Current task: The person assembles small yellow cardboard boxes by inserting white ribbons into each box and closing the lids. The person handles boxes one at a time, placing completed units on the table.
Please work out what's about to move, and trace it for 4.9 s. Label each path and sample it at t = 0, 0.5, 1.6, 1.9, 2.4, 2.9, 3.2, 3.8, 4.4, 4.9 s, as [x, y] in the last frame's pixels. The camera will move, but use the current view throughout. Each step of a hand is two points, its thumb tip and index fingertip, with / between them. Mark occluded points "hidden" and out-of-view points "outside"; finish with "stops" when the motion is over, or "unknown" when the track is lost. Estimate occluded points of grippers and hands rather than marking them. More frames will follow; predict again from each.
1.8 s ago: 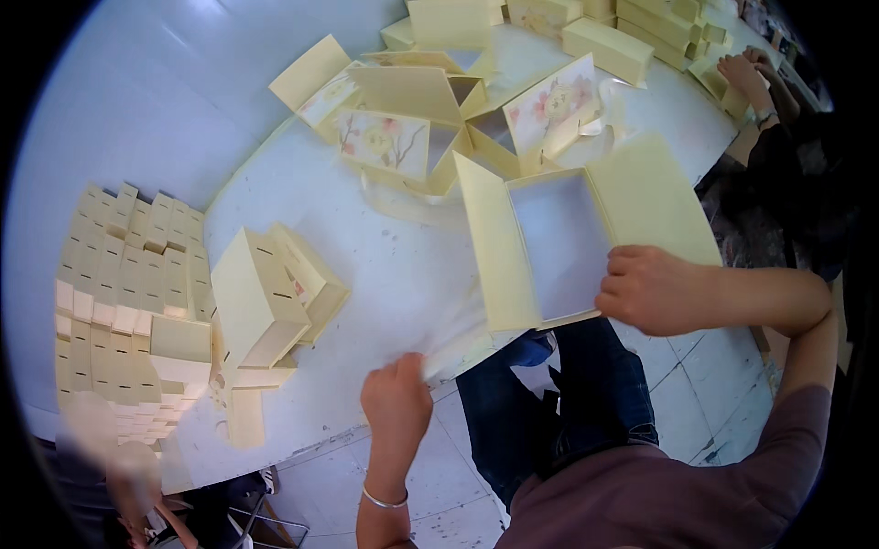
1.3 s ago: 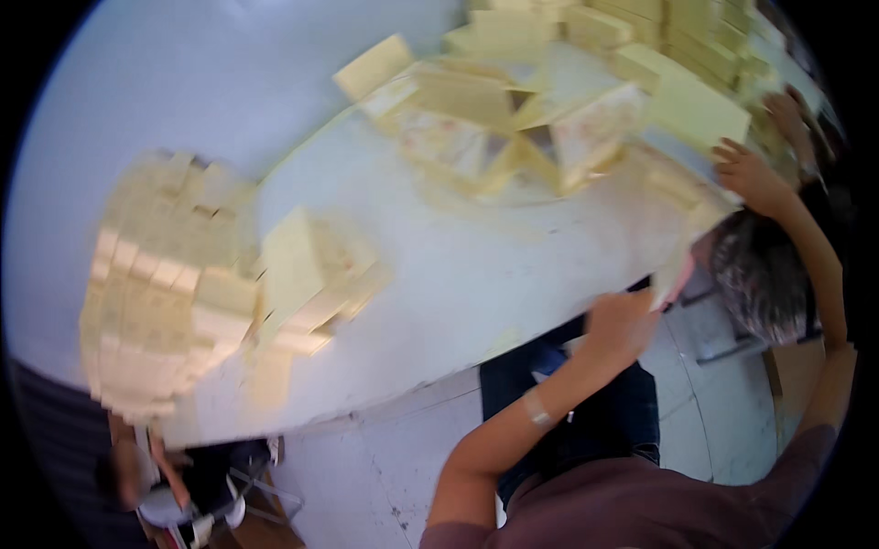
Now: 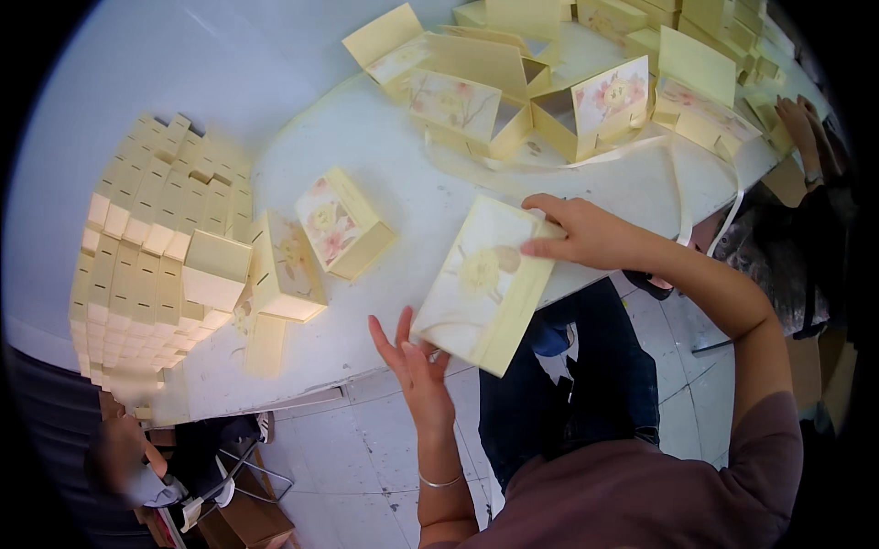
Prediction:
yellow floral cardboard box: [488, 284] [496, 300] [510, 251] [527, 265] [521, 257] [506, 270] [504, 271] [504, 263] [518, 257] [511, 246]
white satin ribbon: hidden hidden [516, 259] [531, 276] [512, 272] [506, 322] [508, 324] [506, 300] [543, 275] [474, 336]
left hand: [422, 340]/[403, 310] [506, 337]/[411, 288] [431, 329]/[457, 317] [475, 349]/[492, 327] [520, 358]/[534, 333] [504, 380]/[504, 356] [500, 383]/[490, 350] [476, 347]/[437, 316] [463, 306]/[459, 298] [447, 433]/[445, 432]
right hand: [528, 251]/[522, 212] [527, 239]/[511, 230] [559, 105]/[573, 131] [541, 237]/[541, 229] [486, 249]/[485, 247] [486, 267]/[482, 269] [484, 273]/[484, 274] [479, 271]/[478, 273] [490, 260]/[484, 259] [497, 205]/[486, 203]

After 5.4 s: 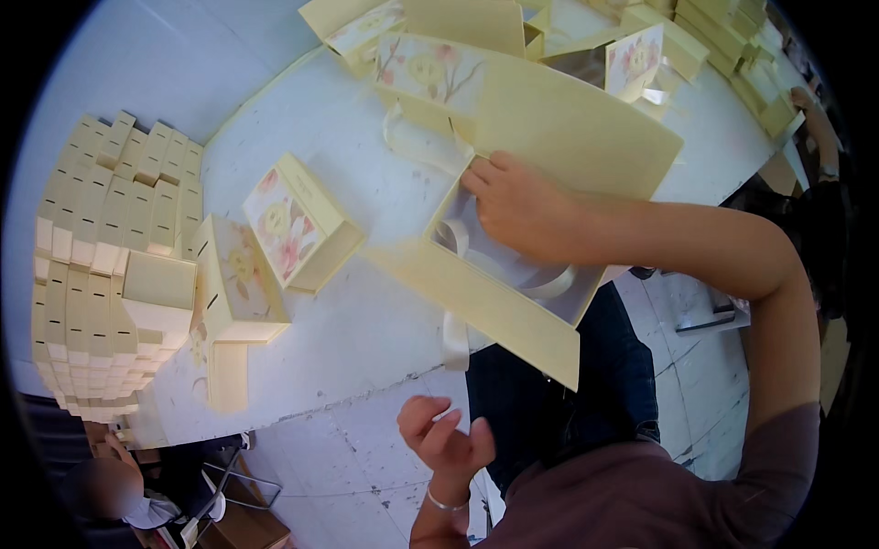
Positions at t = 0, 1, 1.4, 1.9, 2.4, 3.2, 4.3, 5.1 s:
yellow floral cardboard box: [515, 254] [532, 239] [532, 239] [532, 239] [524, 250] [515, 246] [593, 223] [716, 110]
white satin ribbon: [460, 295] [539, 259] [575, 274] [617, 86] [495, 221] [476, 279] [560, 378] [713, 204]
left hand: [473, 416]/[452, 411] [565, 320]/[471, 260] [552, 275]/[568, 259] [597, 404]/[569, 302] [486, 391]/[499, 393] [461, 373]/[451, 372] [488, 332]/[503, 318] [365, 240]/[305, 215]
right hand: [511, 218]/[508, 209] [591, 212]/[549, 187] [599, 245]/[533, 248] [612, 105]/[584, 97] [565, 287]/[564, 283] [533, 293]/[511, 282] [613, 302]/[601, 267] [739, 160]/[737, 136]

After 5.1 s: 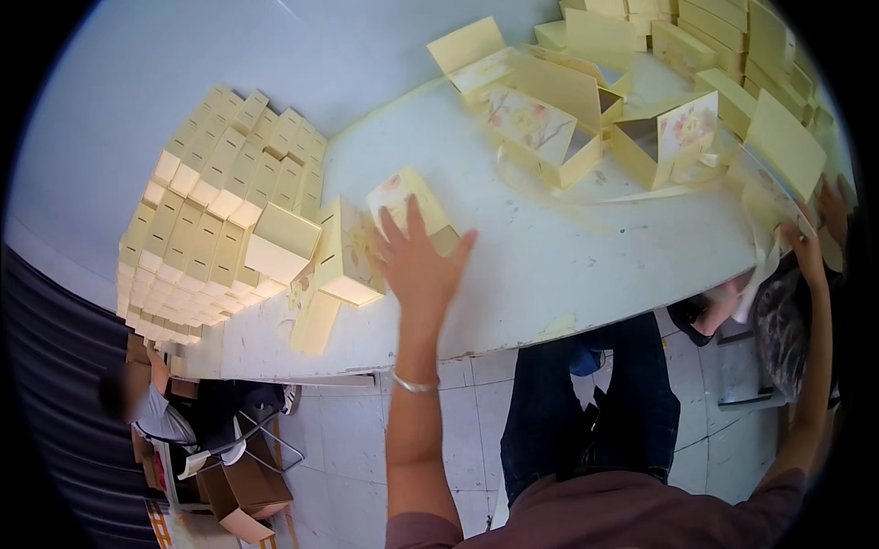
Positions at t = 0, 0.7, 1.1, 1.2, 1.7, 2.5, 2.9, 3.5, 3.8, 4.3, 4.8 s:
yellow floral cardboard box: [412, 213] [533, 272] [533, 267] [550, 266] [564, 282] [570, 280] [572, 299] [585, 294] [557, 319] [554, 294] [548, 291]
white satin ribbon: [758, 268] [741, 257] [741, 257] [741, 257] [741, 257] hidden hidden hidden hidden hidden hidden
left hand: [460, 243]/[419, 213] [520, 314]/[484, 237] [533, 298]/[466, 259] [529, 304]/[486, 269] [501, 294]/[501, 298] [465, 278]/[470, 307] [496, 295]/[488, 315] [507, 304]/[497, 325] [477, 286]/[467, 304] [401, 286]/[426, 255] [471, 295]/[486, 285]
right hand: [790, 227]/[791, 202] [563, 293]/[578, 247] [545, 289]/[564, 269] [557, 324]/[566, 310] [613, 336]/[572, 297] [611, 358]/[591, 293] [516, 287]/[530, 271] [501, 287]/[527, 263] [487, 253]/[519, 257] [493, 196]/[526, 212] [536, 225]/[554, 231]

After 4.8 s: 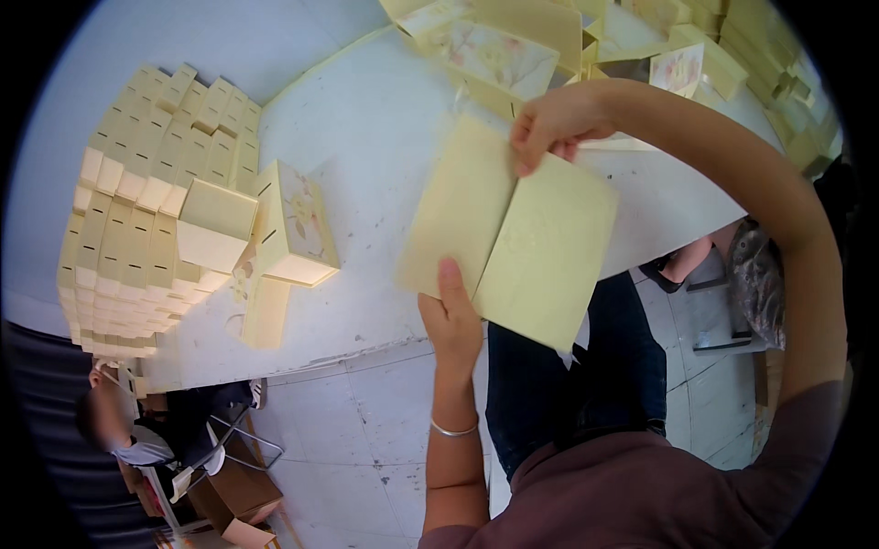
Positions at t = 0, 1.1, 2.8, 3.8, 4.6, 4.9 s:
yellow floral cardboard box: [538, 247] [513, 234] [699, 176] [632, 201] [572, 233] [560, 239]
white satin ribbon: hidden [506, 238] [735, 156] [556, 278] [543, 270] [555, 268]
left hand: [447, 260]/[461, 246] [430, 268]/[450, 249] [427, 237]/[379, 196] [434, 281]/[450, 242] [459, 251]/[455, 246] [463, 254]/[457, 250]
right hand: [518, 172]/[537, 179] [622, 215]/[652, 200] unknown

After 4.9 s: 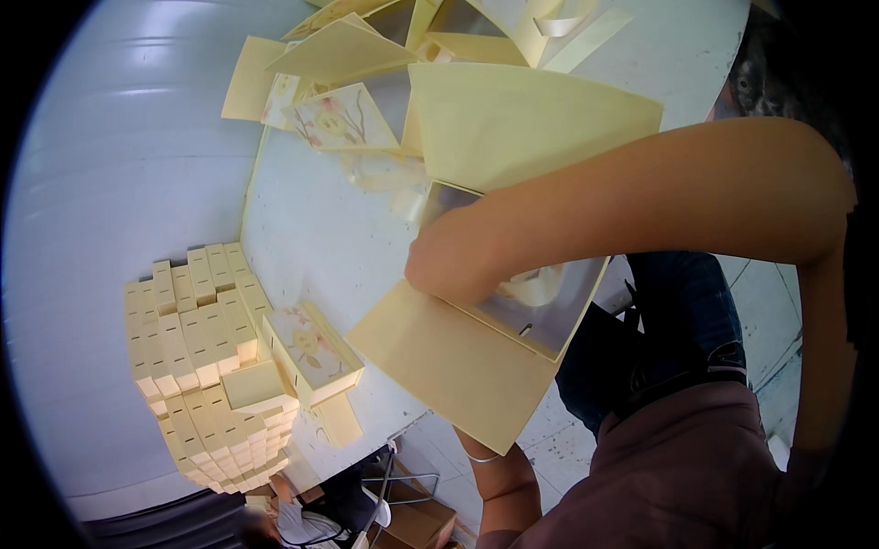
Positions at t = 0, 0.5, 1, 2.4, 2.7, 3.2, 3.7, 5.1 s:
yellow floral cardboard box: [505, 272] [506, 274] [506, 269] [488, 287] [500, 297] stops
white satin ribbon: [529, 285] [520, 288] [526, 286] [503, 238] [494, 188] [583, 173] [555, 338] [551, 161]
left hand: [438, 317]/[440, 303] [447, 315]/[445, 305] [456, 316]/[449, 313] [441, 390]/[374, 349] [463, 324]/[415, 272] [438, 199]/[415, 178] [514, 327]/[503, 295] [499, 254]/[444, 148]
right hand: [465, 280]/[465, 279] [460, 279]/[460, 275] [462, 283]/[457, 281] [469, 176]/[429, 160] [477, 72]/[394, 78] [583, 130]/[491, 130] [527, 322]/[466, 340] [640, 8]/[553, 41]

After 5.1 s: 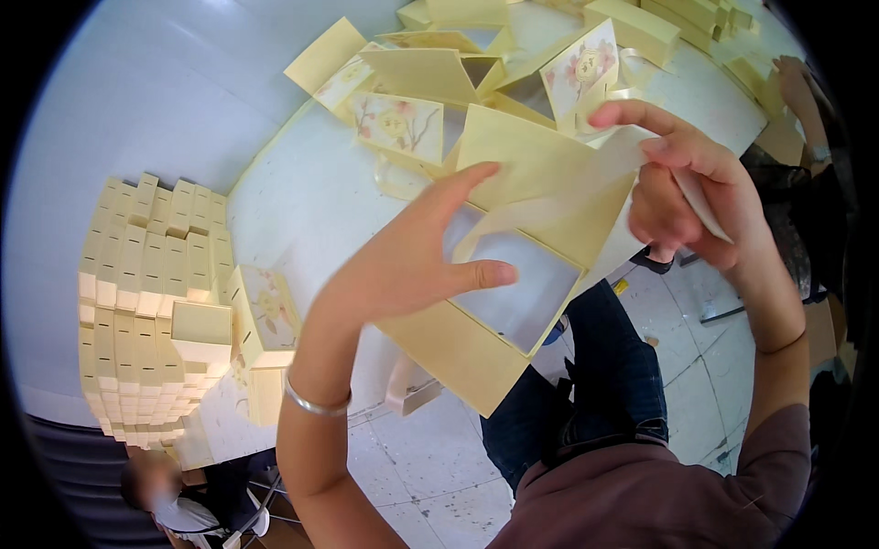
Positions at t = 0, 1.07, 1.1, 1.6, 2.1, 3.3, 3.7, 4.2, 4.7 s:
yellow floral cardboard box: [501, 274] [501, 274] [501, 274] [501, 274] [484, 293] [479, 280] [526, 267] [705, 115] [714, 114]
yellow floral cardboard box: [265, 316] [265, 316] [265, 316] [265, 316] [265, 316] [265, 316] [265, 316] [267, 316] [442, 281]
white satin ribbon: [577, 192] [501, 229] [497, 226] [488, 256] [470, 265] [465, 394] [453, 356] [696, 203] [688, 193]
left hand: [506, 259]/[491, 172] [484, 290]/[473, 284] [480, 289]/[470, 286] [504, 418]/[495, 341] [450, 401]/[463, 387] [411, 446]/[413, 447] [395, 420]/[379, 415] [284, 329]/[244, 329] [412, 336]/[367, 320]
right hand: [654, 125]/[602, 128] [504, 202]/[479, 172] [500, 218]/[476, 184] [523, 299]/[523, 296] [510, 339]/[507, 336] [519, 321]/[513, 295] [619, 326]/[611, 314] [737, 165]/[723, 138] [544, 270]/[521, 221]

